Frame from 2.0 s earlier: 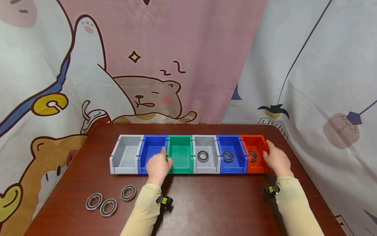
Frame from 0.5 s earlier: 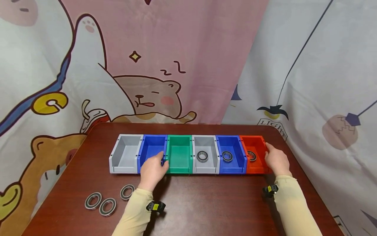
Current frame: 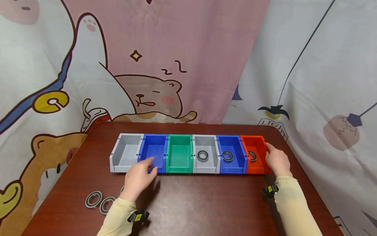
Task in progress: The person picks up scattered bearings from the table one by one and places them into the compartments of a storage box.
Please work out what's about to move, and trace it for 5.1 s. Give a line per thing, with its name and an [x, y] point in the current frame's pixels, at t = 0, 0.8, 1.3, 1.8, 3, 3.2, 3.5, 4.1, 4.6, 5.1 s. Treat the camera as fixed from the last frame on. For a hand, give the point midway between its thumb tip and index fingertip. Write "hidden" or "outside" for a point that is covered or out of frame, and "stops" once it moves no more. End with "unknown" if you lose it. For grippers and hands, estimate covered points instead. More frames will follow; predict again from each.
metal ball bearing: [126, 191] [126, 191] [129, 190] [129, 190] [154, 174] [162, 169] [173, 161] [182, 152] [182, 153] hidden
left hand: [157, 164] [140, 180] [135, 190] [133, 193] [157, 175] [166, 170] [177, 162] [184, 154] [184, 156] [185, 158]

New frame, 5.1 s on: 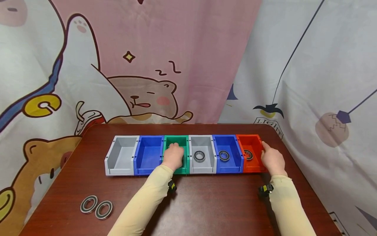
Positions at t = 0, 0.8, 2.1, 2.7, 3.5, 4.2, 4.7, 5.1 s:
left hand: [181, 159] [184, 158] [173, 163] [151, 173] [127, 188] [116, 206] [112, 210] [111, 212]

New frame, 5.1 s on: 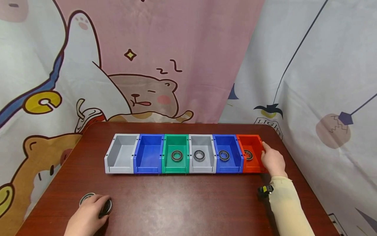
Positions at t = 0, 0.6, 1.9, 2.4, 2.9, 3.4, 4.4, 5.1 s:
metal ball bearing: [104, 206] [106, 206] [123, 179] [140, 161] [151, 152] [154, 154] stops
left hand: [110, 210] [111, 209] [127, 178] [144, 160] [154, 153] [155, 158] [156, 156] [155, 150]

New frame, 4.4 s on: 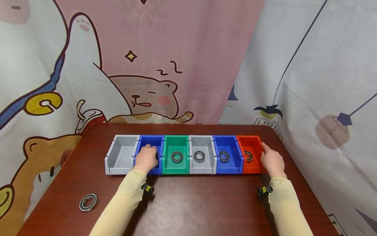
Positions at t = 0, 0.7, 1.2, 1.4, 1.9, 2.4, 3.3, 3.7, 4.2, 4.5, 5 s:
metal ball bearing: [88, 203] [88, 203] [88, 203] [88, 203] [88, 203] [88, 203] [89, 201] [89, 200] [92, 199] [98, 190] [107, 166]
left hand: [156, 157] [156, 151] [143, 156] [136, 160] [118, 175] [102, 188] [97, 200] [95, 202] [98, 201] [102, 191] [111, 166]

